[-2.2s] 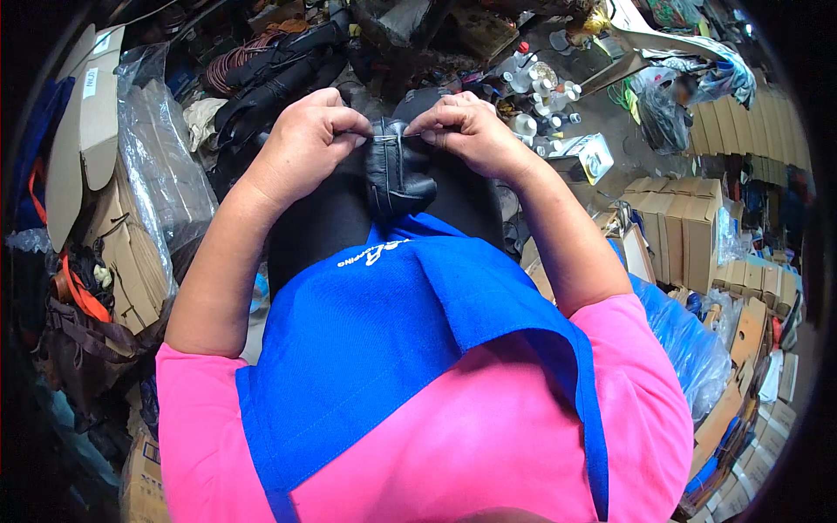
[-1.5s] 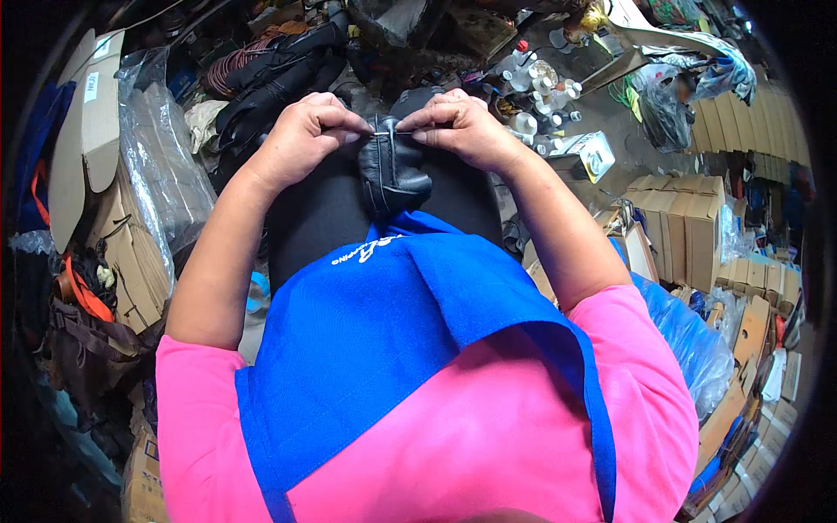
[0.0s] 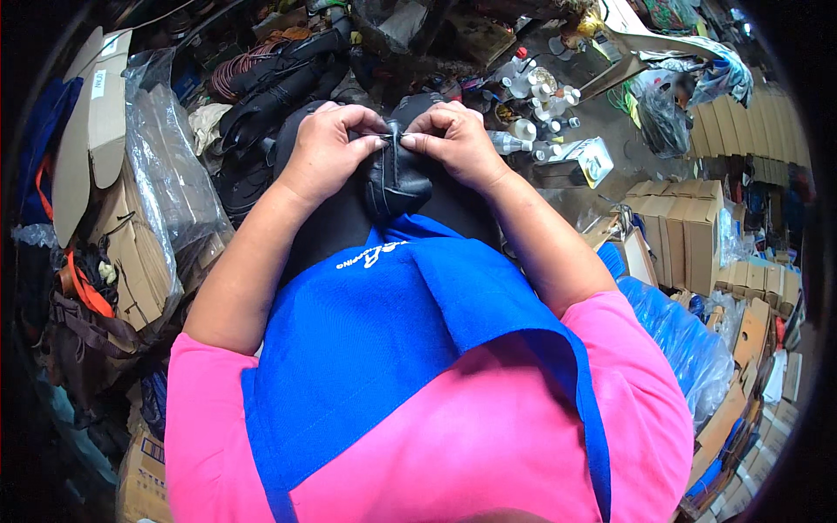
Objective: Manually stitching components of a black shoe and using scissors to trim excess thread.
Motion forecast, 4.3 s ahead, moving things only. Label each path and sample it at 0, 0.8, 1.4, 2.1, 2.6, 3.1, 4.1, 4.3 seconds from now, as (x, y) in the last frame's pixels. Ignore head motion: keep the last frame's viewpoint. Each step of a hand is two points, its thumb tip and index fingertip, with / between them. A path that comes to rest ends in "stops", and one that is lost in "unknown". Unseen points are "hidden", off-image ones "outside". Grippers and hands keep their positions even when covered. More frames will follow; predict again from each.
threaded sewing needle: (403, 136) (423, 106) (440, 82) (413, 148) (411, 153) (404, 137) (394, 136) (394, 137)
left hand: (375, 144)/(376, 127) (308, 146)/(308, 140) (313, 80)/(319, 96) (381, 138)/(382, 128) (377, 142)/(376, 133) (384, 144)/(389, 132) (341, 138)/(356, 127) (343, 140)/(358, 129)
right hand: (406, 146)/(413, 137) (458, 134)/(460, 127) (440, 86)/(431, 98) (428, 154)/(421, 143) (428, 160)/(417, 151) (422, 139)/(413, 135) (419, 143)/(404, 136) (420, 143)/(405, 134)

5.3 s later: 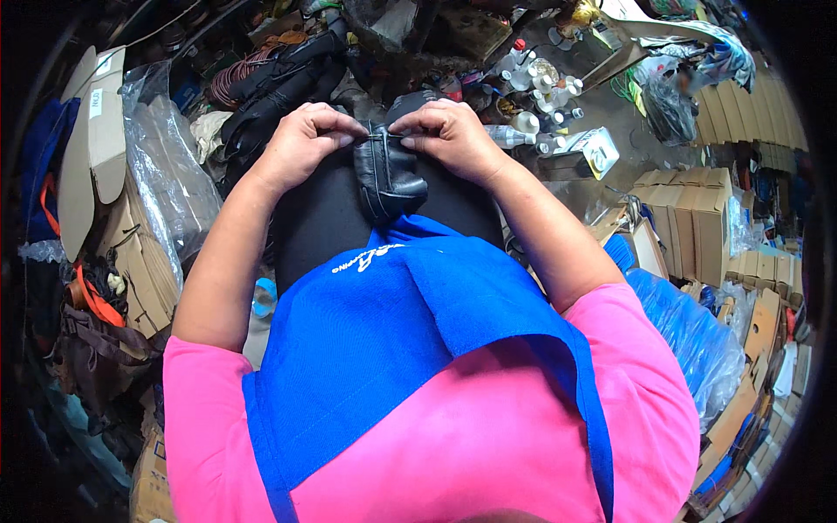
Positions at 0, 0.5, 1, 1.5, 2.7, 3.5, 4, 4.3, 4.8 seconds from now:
threaded sewing needle: (371, 133) (394, 141) (397, 132) (396, 131) (437, 80) (452, 62) (445, 62) (438, 58) (421, 61)
threaded sewing needle: (387, 133) (364, 140) (372, 132) (381, 131) (356, 106) hidden hidden hidden hidden
left hand: (345, 144)/(360, 134) (356, 146)/(356, 133) (365, 135)/(362, 117) (372, 136)/(376, 120) (346, 96)/(350, 100) (363, 101)/(366, 85) (400, 99)/(400, 90) (403, 93)/(398, 91) (370, 68)/(378, 56)
right hand: (406, 143)/(394, 129) (403, 143)/(400, 125) (400, 140)/(408, 120) (400, 141)/(404, 130) (448, 73)/(434, 80) (446, 66)/(439, 71) (437, 66)/(435, 72) (430, 61)/(429, 71) (415, 58)/(412, 65)

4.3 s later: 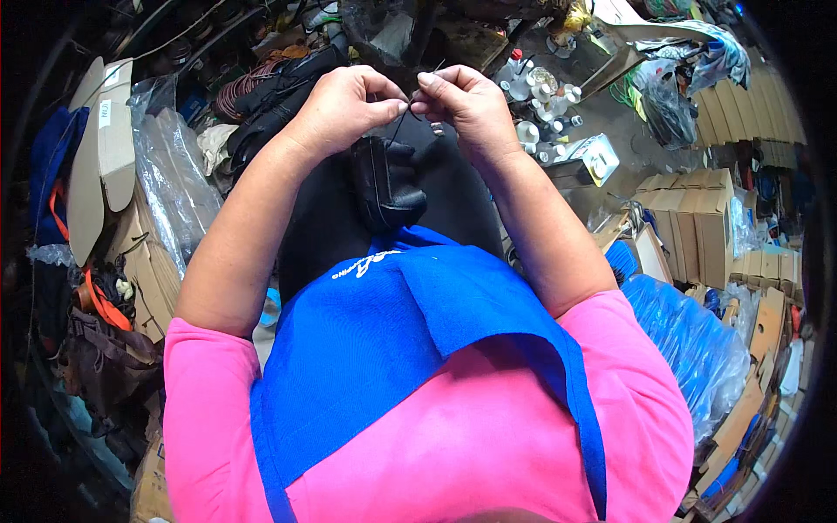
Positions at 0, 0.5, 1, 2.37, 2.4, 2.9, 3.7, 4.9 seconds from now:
threaded sewing needle: (433, 72) (415, 75) (422, 85) (445, 95) (447, 95) (372, 135) (373, 138) (367, 142)
left hand: (400, 107)/(396, 105) (367, 84)/(375, 72) (352, 93)/(357, 77) (346, 118)/(363, 107) (334, 126)/(353, 111) (355, 143)/(357, 133) (344, 145)/(348, 138) (347, 147)/(350, 135)
right hand: (425, 75)/(424, 84) (410, 73)/(408, 80) (425, 78)/(421, 84) (447, 88)/(436, 91) (451, 87)/(440, 90) (379, 144)/(375, 130) (380, 144)/(377, 142) (378, 146)/(378, 134)

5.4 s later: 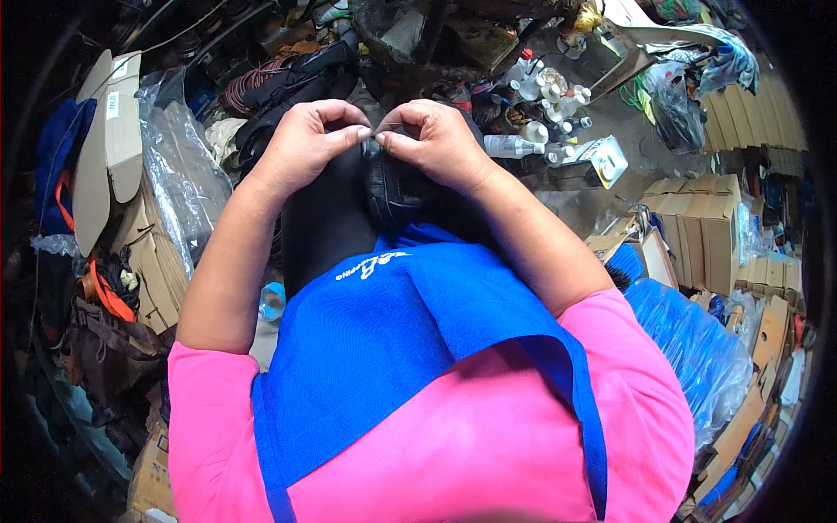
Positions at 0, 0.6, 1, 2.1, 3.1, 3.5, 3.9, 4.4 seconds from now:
threaded sewing needle: (374, 135) (371, 131) (371, 131) (369, 132) (419, 128) (406, 135) stops
left hand: (363, 132)/(363, 128) (358, 123)/(360, 121) (360, 126)/(361, 116) (364, 136)/(362, 133) (327, 150)/(326, 117) (375, 140)/(387, 130) (380, 142)/(387, 134) (379, 149)/(386, 139)
right hand: (385, 141)/(385, 131) (383, 138)/(382, 131) (379, 137)/(380, 135) (369, 138)/(385, 145) (432, 135)/(422, 126) (431, 139)/(415, 133) (435, 135)/(416, 131) (418, 140)/(410, 135)

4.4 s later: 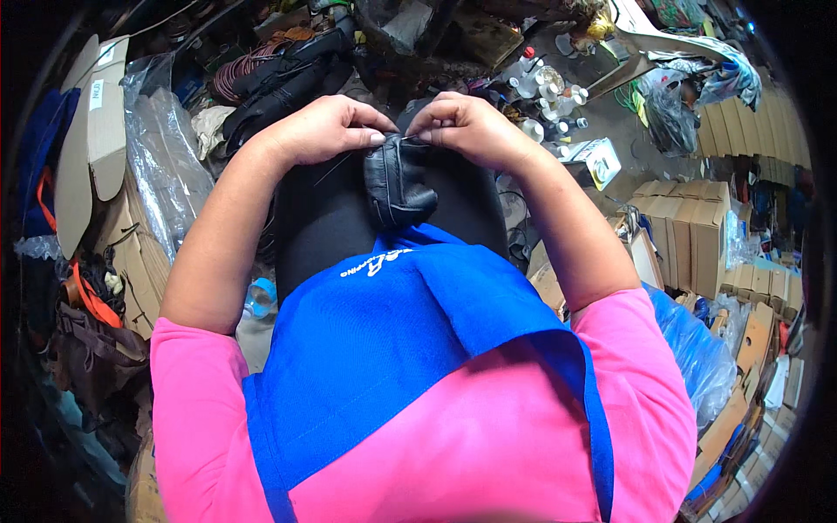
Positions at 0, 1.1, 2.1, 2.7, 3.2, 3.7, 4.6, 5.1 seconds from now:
threaded sewing needle: (408, 137) (416, 151) (399, 151) (394, 146) (392, 148) (397, 150) (397, 148) (399, 143)
threaded sewing needle: (327, 173) (327, 173) (364, 131) (369, 155) (366, 160) (375, 157) (378, 157) (382, 148)
left hand: (379, 145)/(386, 134) (389, 158)/(392, 149) (355, 133)/(365, 124) (350, 163)/(355, 149) (345, 171)/(353, 156) (352, 166)/(364, 155) (351, 169)/(362, 158) (357, 158)/(369, 148)
right hand: (421, 137)/(412, 132) (433, 156)/(429, 146) (428, 166)/(407, 152) (422, 145)/(407, 142) (419, 145)/(405, 142) (424, 153)/(407, 147) (424, 152)/(409, 144) (425, 149)/(413, 141)

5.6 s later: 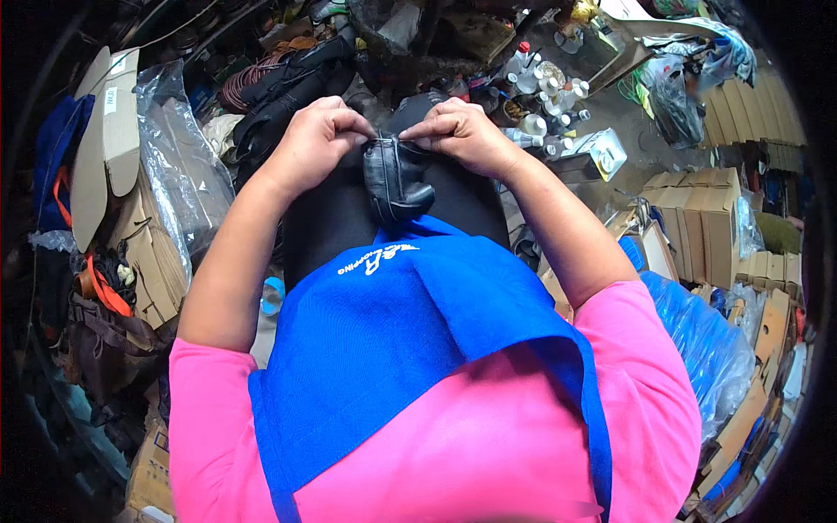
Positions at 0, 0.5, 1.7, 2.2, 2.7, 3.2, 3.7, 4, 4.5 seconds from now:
threaded sewing needle: (394, 137) (395, 131) (367, 137) (374, 135) (388, 130) (380, 129) (371, 129) (365, 129) hidden
threaded sewing needle: (377, 137) (380, 136) (406, 130) (402, 133) (401, 131) (418, 119) (436, 106) (448, 98) (419, 73)
left hand: (354, 142)/(365, 133) (355, 153)/(364, 139) (352, 144)/(350, 132) (361, 141)/(356, 140) (386, 124)/(380, 119) (359, 136)/(361, 128) (335, 150)/(337, 141) (363, 132)/(357, 129) (340, 88)/(354, 96)
right hand: (421, 144)/(408, 135) (418, 144)/(406, 126) (416, 138)/(419, 128) (407, 142)/(415, 133) (401, 136)/(413, 136) (406, 135)/(406, 125) (434, 136)/(430, 130) (427, 110)/(430, 115) (421, 73)/(415, 87)

